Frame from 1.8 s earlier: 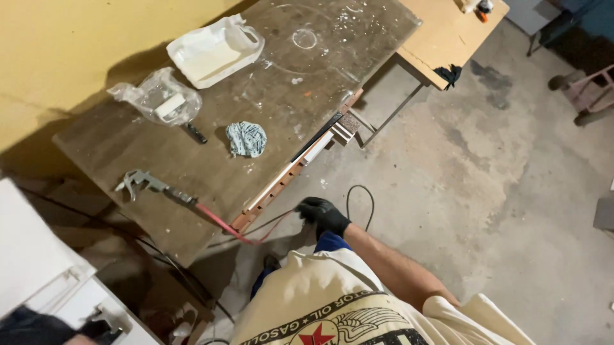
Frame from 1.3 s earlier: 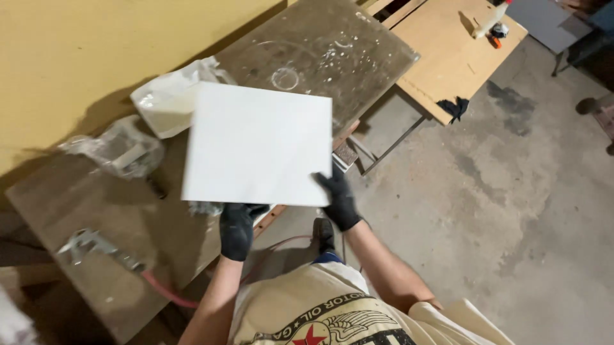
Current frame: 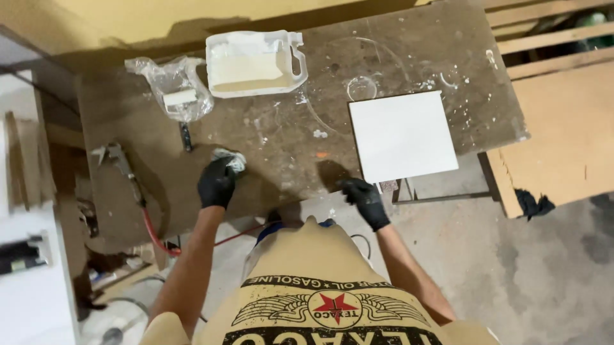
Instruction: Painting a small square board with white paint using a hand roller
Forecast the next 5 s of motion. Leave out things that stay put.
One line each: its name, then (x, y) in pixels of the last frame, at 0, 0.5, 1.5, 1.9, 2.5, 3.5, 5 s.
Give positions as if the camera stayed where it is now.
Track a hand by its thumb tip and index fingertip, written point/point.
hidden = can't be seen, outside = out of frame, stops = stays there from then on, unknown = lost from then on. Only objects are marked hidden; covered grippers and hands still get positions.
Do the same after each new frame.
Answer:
blue-white patterned rag: (229, 161) (340, 158) (367, 120) (359, 115) (428, 136) (422, 97) (352, 106)
left hand: (233, 166)/(228, 161) (332, 169)/(341, 161) (357, 157)/(352, 116) (356, 157)/(348, 115) (355, 157)/(348, 117) (353, 152)/(350, 113) (354, 153)/(344, 106)
right hand: (347, 182)/(344, 180) (336, 164)/(360, 149) (365, 125)/(366, 118) (365, 110)/(368, 105) (413, 130)/(418, 128) (419, 98)/(423, 93) (353, 108)/(352, 108)

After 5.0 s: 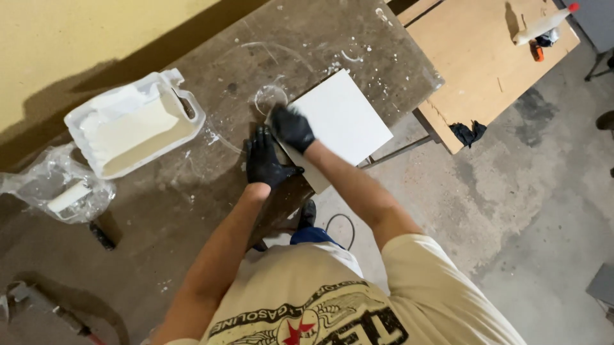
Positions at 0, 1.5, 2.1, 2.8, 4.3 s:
blue-white patterned rag: (278, 119) (314, 169) (317, 95) (319, 184) (168, 243)
metal air blow gun with red hose: (31, 301) (31, 301) (31, 301) hidden (325, 202)
left hand: (300, 171)/(270, 127) (297, 163)/(281, 130) (298, 161)/(277, 127) (292, 164)/(276, 129) (303, 238)/(296, 239)
right hand: (280, 120)/(279, 119) (317, 176)/(314, 171) (312, 96)/(313, 85) (331, 175)/(328, 171) (313, 197)/(322, 183)

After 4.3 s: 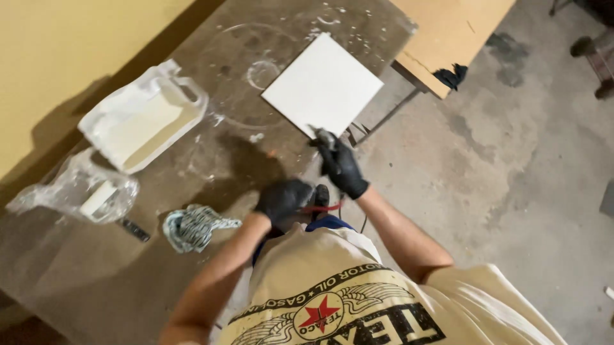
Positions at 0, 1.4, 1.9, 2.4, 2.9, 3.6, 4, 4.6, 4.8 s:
metal air blow gun with red hose: (325, 142) (369, 93) (378, 87) (395, 91) (381, 76) (365, 115) (348, 117) (400, 90) (382, 96)
left hand: (314, 185)/(308, 191) (338, 90)/(325, 61) (347, 65)/(334, 45) (372, 116)/(375, 92) (329, 68)/(321, 38) (350, 138)/(342, 105) (305, 97)/(287, 68) (372, 118)/(370, 84) (306, 105)/(282, 81)
right hand: (314, 142)/(319, 130) (354, 103)/(359, 99) (365, 103)/(364, 97) (379, 103)/(383, 96) (364, 84)/(369, 86) (353, 124)/(355, 121) (338, 125)/(339, 122) (382, 95)/(386, 97) (367, 106)/(368, 104)

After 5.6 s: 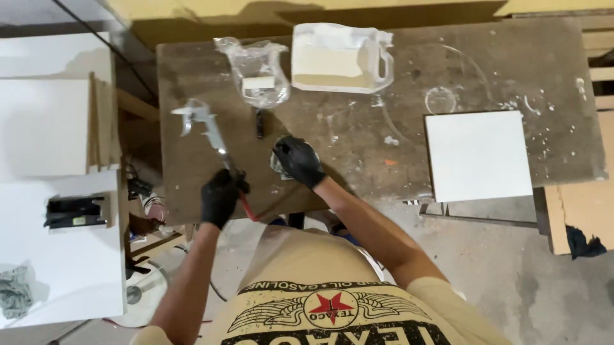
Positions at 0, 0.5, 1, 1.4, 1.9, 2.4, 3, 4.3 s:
small paint roller with black handle: (258, 99) (268, 89) (351, 69) (330, 45) (328, 49) stops
left hand: (254, 183)/(249, 180) (235, 169)/(231, 163) (298, 105)/(291, 89) (306, 92)/(303, 79) (308, 92)/(308, 82) stops
right hand: (275, 145)/(279, 143) (267, 120)/(273, 117) (351, 99)/(355, 89) (330, 67)/(336, 46) (329, 67)/(333, 52) (329, 69)/(333, 57) stops

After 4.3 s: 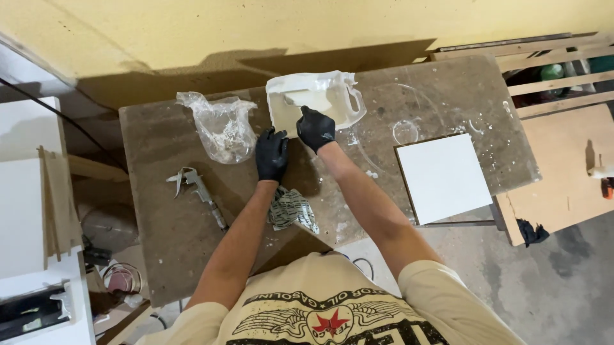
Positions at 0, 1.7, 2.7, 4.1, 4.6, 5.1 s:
small paint roller with black handle: (300, 103) (440, 212) (438, 165) (442, 153) (403, 160) (412, 158)
left hand: (286, 140)/(286, 132) (320, 166)/(327, 160) (426, 172)/(433, 166) (430, 159)/(433, 154) (397, 165)/(396, 160) (409, 162)/(409, 158)
right hand: (300, 116)/(302, 106) (422, 224)/(417, 218) (451, 249)/(444, 246) (450, 250)/(448, 241) stops

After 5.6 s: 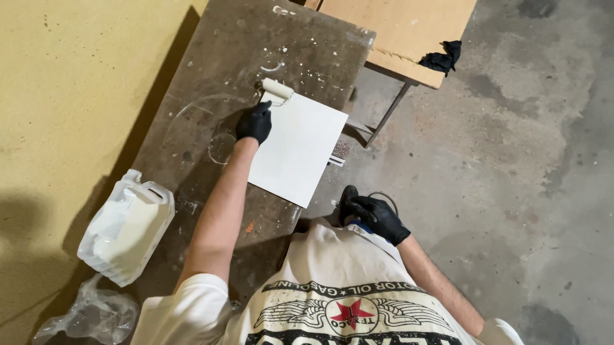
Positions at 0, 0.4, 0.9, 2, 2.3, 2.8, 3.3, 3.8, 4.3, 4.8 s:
small paint roller with black handle: (273, 97) (249, 160) (274, 153) (312, 123) (289, 185) (320, 139) (276, 178) (306, 148) (286, 188) (298, 168)
left hand: (269, 111)/(269, 104) (243, 174)/(246, 164) (273, 171)/(274, 159) (304, 144)/(307, 134) (284, 204)/(286, 191) (313, 158)/(315, 146) (268, 202)/(266, 195) (300, 160)/(301, 154) (283, 202)/(283, 195) (293, 182)/(293, 174)
right hand: (353, 208)/(348, 200) (353, 209)/(349, 199) (351, 211)/(347, 204) (355, 215)/(355, 212) (355, 216)/(353, 209) (359, 215)/(362, 219) (346, 218)/(351, 224) (357, 219)/(358, 220) (362, 219)/(359, 211) (368, 216)/(364, 212)

